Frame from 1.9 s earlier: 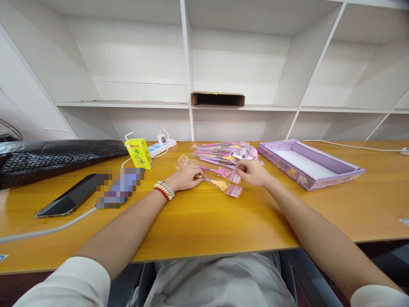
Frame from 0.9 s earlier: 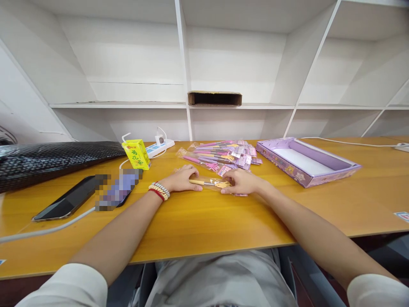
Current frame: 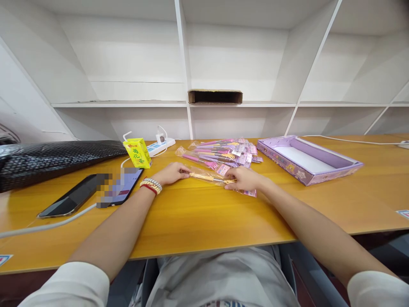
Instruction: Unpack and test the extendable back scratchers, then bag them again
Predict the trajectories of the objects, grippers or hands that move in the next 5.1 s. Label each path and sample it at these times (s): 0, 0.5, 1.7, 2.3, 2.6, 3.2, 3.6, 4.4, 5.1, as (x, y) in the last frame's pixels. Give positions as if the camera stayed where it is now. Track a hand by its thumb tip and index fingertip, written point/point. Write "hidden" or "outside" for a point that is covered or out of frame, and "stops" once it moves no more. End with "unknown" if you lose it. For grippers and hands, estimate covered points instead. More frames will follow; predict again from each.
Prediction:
yellow telescopic back scratcher: (214, 180) (214, 180) (185, 153) (213, 158) (215, 160) (216, 163) (218, 161) (228, 147) (227, 153)
yellow handle grip: (201, 177) (201, 176) (173, 156) (200, 160) (203, 161) (205, 163) (205, 162) (175, 153) (175, 156)
left hand: (190, 176)/(194, 174) (192, 175)/(194, 176) (171, 158)/(172, 157) (197, 162)/(198, 159) (200, 163)/(202, 161) (202, 166)/(205, 163) (206, 164)/(202, 162) (173, 152)/(168, 159) (175, 159)/(173, 157)
right hand: (227, 188)/(227, 180) (229, 189)/(227, 179) (232, 182)/(226, 181) (233, 165)/(235, 161) (232, 163)/(231, 159) (232, 162)/(232, 169) (236, 156)/(238, 165) (292, 135)/(291, 146) (286, 138)/(284, 144)

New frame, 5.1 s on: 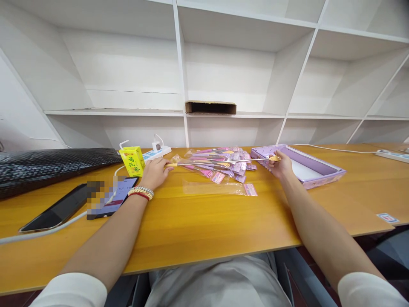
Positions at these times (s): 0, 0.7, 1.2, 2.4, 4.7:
left hand: (172, 167)/(170, 165) (169, 164)/(165, 160) (160, 167)/(162, 160) (162, 168)/(160, 167) (171, 161)/(166, 170)

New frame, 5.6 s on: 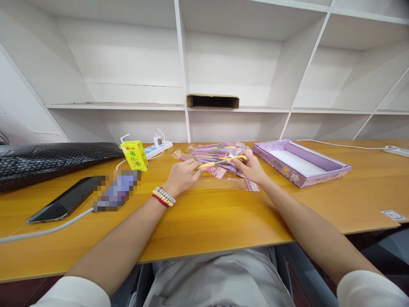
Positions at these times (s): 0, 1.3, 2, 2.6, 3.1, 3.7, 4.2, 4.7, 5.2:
yellow telescopic back scratcher: (221, 161) (237, 159) (237, 160) (238, 161) (238, 163) (242, 157) (247, 159) (255, 147) (255, 150)
yellow handle grip: (206, 165) (223, 173) (223, 174) (224, 174) (223, 176) (227, 174) (221, 181) (229, 171) (227, 175)
left hand: (205, 168)/(203, 167) (228, 176)/(222, 171) (230, 177)/(228, 174) (233, 180)/(229, 176) (230, 179)/(222, 173) (237, 174)/(232, 179) (236, 188)/(220, 188) (228, 172)/(226, 178) (237, 186)/(231, 177)
right hand: (234, 160)/(236, 161) (224, 154)/(236, 158) (224, 155)/(236, 157) (225, 156)/(238, 158) (223, 156)/(235, 160) (228, 149)/(242, 153) (249, 142)/(263, 150) (238, 148)/(240, 153) (230, 151)/(240, 161)

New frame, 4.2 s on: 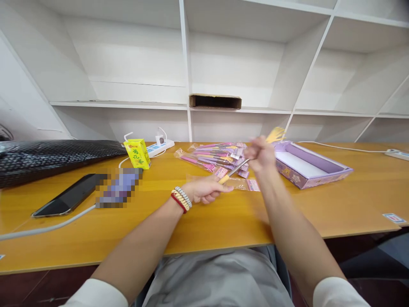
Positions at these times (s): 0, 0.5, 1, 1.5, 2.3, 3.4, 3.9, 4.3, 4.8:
yellow telescopic back scratcher: (249, 159) (257, 148) (257, 150) (260, 146) (259, 146) (300, 129) (270, 143) (253, 156) (249, 159)
yellow handle grip: (224, 179) (234, 170) (231, 174) (228, 173) (231, 172) (222, 172) (160, 176) (157, 175) (150, 172)
left hand: (237, 188)/(221, 187) (230, 171)/(228, 177) (238, 186)/(232, 176) (234, 180)/(225, 173) (238, 182)/(233, 177) (236, 174)/(220, 181) (173, 162)/(167, 164) (163, 169)/(155, 166) (216, 175)/(213, 166)
right hand: (251, 142)/(265, 150) (240, 148)/(242, 153) (232, 151)/(242, 161) (228, 152)/(242, 160) (236, 151)/(245, 159) (287, 122)/(294, 137) (262, 142)/(260, 148) (255, 146)/(251, 157) (234, 162)/(230, 168)

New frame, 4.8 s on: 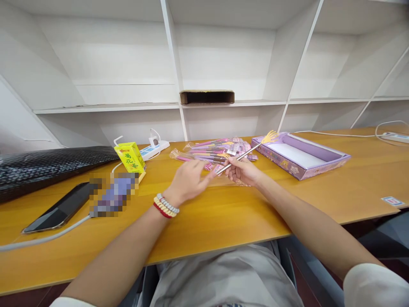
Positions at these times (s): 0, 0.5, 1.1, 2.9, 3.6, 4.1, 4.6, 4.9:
yellow telescopic back scratcher: (245, 154) (227, 159) (226, 164) (162, 171) (157, 171) (162, 172) (165, 169) (165, 173)
left hand: (212, 173)/(209, 165) (202, 170)/(193, 175) (199, 175)/(191, 179) (165, 175)/(160, 173) (161, 175)/(156, 172) (166, 175)/(162, 173) (173, 167)/(169, 166) (197, 174)/(197, 168)
right hand: (230, 158)/(226, 165) (267, 137)/(257, 143) (249, 148)/(247, 152) (224, 178)/(224, 177) (228, 185)/(226, 181) (229, 179)/(229, 174) (230, 183)/(231, 179) (230, 176)/(232, 174)

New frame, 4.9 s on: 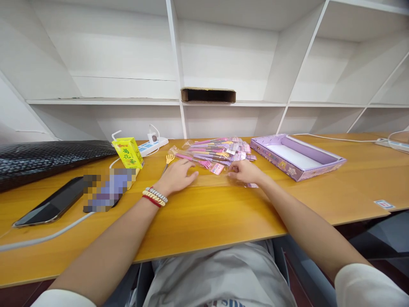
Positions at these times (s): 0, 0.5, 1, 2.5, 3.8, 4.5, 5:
clear plastic bag with pink label: (217, 179) (217, 181) (216, 179) (196, 203) (198, 194) (189, 224) (187, 217)
left hand: (196, 172)/(196, 166) (190, 164)/(185, 169) (186, 171)/(187, 170) (214, 189)/(213, 186) (205, 186)/(211, 176) (218, 190)/(218, 195) (215, 181)/(215, 184)
right hand: (228, 175)/(231, 174) (227, 187)/(235, 180) (227, 185)/(229, 177) (219, 185)/(219, 183) (236, 168)/(233, 158) (221, 179)/(221, 170) (226, 172)/(222, 173)

